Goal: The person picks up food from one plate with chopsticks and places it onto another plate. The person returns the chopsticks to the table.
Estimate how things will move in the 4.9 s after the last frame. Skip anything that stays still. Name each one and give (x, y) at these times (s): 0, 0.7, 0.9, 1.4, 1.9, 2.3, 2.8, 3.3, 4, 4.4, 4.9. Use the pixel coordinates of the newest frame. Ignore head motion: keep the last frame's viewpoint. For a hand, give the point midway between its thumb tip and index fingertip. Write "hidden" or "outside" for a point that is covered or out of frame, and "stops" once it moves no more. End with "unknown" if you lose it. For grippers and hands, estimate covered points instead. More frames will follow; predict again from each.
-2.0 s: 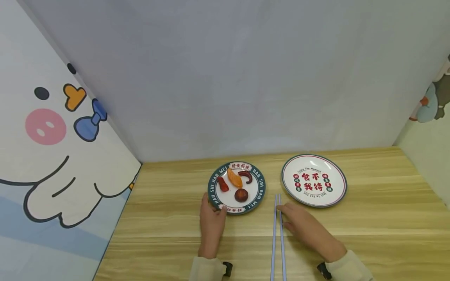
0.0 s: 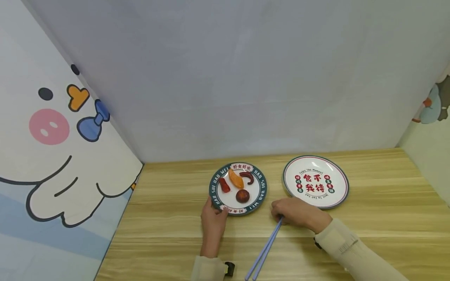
pair of light blue chopsticks: (266, 248) (261, 235) (261, 229) (261, 202) (281, 199) (301, 201) (309, 210) (307, 214) (305, 212) (305, 210) (299, 210)
right hand: (275, 217) (277, 216) (279, 215) (276, 209) (274, 213) (274, 213) (272, 209) (271, 209) (274, 203) (274, 201) (272, 198)

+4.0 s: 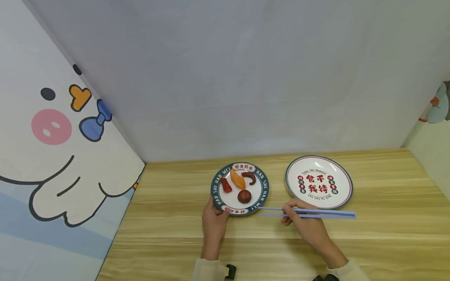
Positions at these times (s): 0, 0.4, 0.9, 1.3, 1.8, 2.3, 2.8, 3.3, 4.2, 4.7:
pair of light blue chopsticks: (307, 213) (307, 211) (302, 211) (299, 211) (294, 209) (291, 207) (293, 205) (291, 204) (284, 203) (282, 203)
right hand: (276, 204) (277, 202) (274, 199) (270, 199) (267, 198) (264, 196) (263, 196) (261, 192) (254, 194) (253, 195)

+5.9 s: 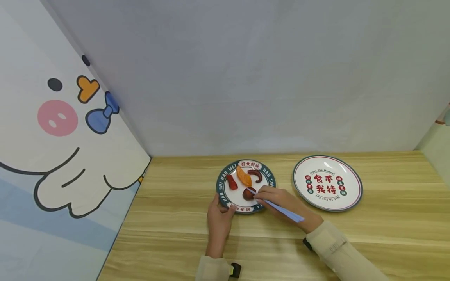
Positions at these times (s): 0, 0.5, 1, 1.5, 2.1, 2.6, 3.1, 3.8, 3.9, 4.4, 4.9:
pair of light blue chopsticks: (276, 206) (273, 207) (271, 205) (273, 200) (276, 196) (281, 192) (286, 192) (292, 192) (294, 192) (302, 191) (309, 192)
round brown mushroom-like food piece: (249, 194) (247, 195) (245, 196) (245, 198) (245, 199) (244, 201) (245, 200) (249, 196) (250, 195) (256, 191) (260, 189)
right hand: (252, 198) (249, 199) (249, 198) (248, 194) (249, 191) (254, 187) (258, 186) (265, 184) (266, 183) (274, 181) (278, 179)

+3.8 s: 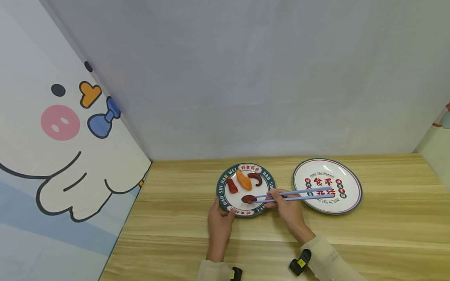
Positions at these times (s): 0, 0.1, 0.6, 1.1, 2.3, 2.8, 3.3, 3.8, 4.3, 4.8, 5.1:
pair of light blue chopsticks: (292, 195) (294, 195) (302, 194) (309, 195) (329, 196) (340, 196) (352, 196) (364, 196) (371, 196) (379, 196) (386, 197)
round brown mushroom-like food piece: (249, 199) (250, 198) (256, 194) (260, 192) (278, 186) (286, 184) (295, 181) (305, 179) (311, 178) (318, 177) (322, 176)
right hand: (265, 187) (266, 186) (273, 184) (278, 182) (296, 180) (306, 178) (316, 177) (327, 175) (333, 174) (338, 174) (342, 173)

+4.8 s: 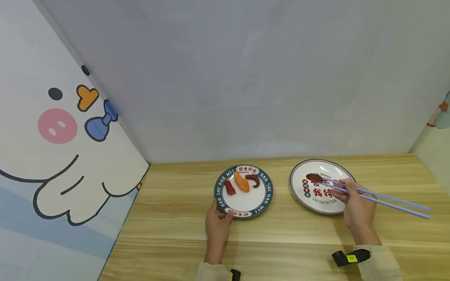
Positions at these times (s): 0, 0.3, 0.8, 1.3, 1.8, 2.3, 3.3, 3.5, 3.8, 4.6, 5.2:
pair of light blue chopsticks: (374, 197) (380, 197) (387, 196) (392, 196) (397, 196) (398, 196) (397, 188) (397, 188) (397, 188) (393, 185) (381, 184)
round brown mushroom-like food piece: (314, 178) (319, 177) (325, 175) (329, 175) (334, 175) (336, 174) (329, 175) (329, 179) stops
right hand: (334, 175) (338, 174) (346, 172) (350, 173) (354, 173) (356, 172) (355, 169) (355, 168) (356, 169) (353, 165) (341, 164)

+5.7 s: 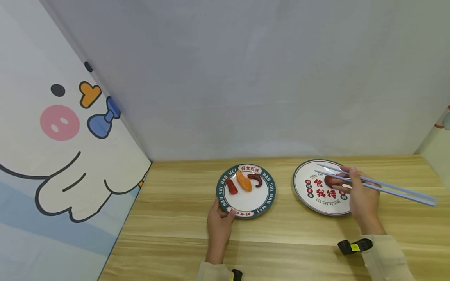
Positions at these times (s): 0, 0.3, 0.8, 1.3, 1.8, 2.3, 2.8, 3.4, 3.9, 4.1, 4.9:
pair of light blue chopsticks: (375, 185) (367, 185) (352, 185) (338, 186) (329, 186) (322, 187) (313, 186) (305, 184) (303, 182) (301, 182) (294, 181)
right hand: (335, 165) (328, 165) (315, 167) (302, 170) (295, 171) (289, 172) (283, 173) (277, 171) (275, 170) (275, 169) (268, 170)

